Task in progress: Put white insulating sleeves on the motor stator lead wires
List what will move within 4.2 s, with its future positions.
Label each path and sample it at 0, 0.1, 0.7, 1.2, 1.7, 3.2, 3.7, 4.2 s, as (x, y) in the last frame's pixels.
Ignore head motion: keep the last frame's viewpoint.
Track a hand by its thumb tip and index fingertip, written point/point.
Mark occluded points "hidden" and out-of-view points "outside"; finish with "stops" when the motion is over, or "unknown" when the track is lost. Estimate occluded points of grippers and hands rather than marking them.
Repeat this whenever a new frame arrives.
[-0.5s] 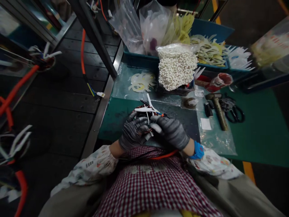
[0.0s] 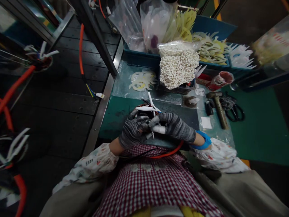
thin white tying string: (153, 133) (153, 130) (152, 125) hidden hidden (162, 130) (151, 136) (149, 130)
left hand: (152, 131)/(152, 125) (152, 131)/(152, 126) (150, 130)/(151, 126) (152, 130)/(151, 128) (136, 125)/(145, 127) (150, 129)/(145, 126) (147, 130)/(145, 126) (147, 130)/(146, 126)
right hand: (152, 127)/(150, 127) (153, 127)/(152, 125) (152, 133)/(150, 130) (148, 109)/(143, 109) (146, 112)/(141, 107) (175, 128)/(179, 129) (156, 145)/(152, 141) (153, 143)/(154, 142)

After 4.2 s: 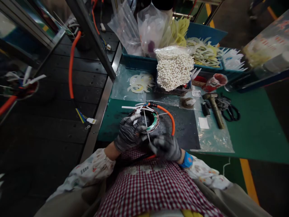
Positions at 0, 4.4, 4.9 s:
motor stator with orange cable and white sleeved leads: (146, 119) (166, 124) (168, 118)
thin white tying string: (148, 133) (173, 146) (177, 139)
small glue bottle with nozzle: hidden (181, 132) (190, 126)
left hand: (146, 133)/(145, 128) (179, 113)/(171, 112) (181, 106)/(168, 108)
right hand: (151, 145)/(153, 145) (174, 131)/(175, 127) (186, 126)/(184, 123)

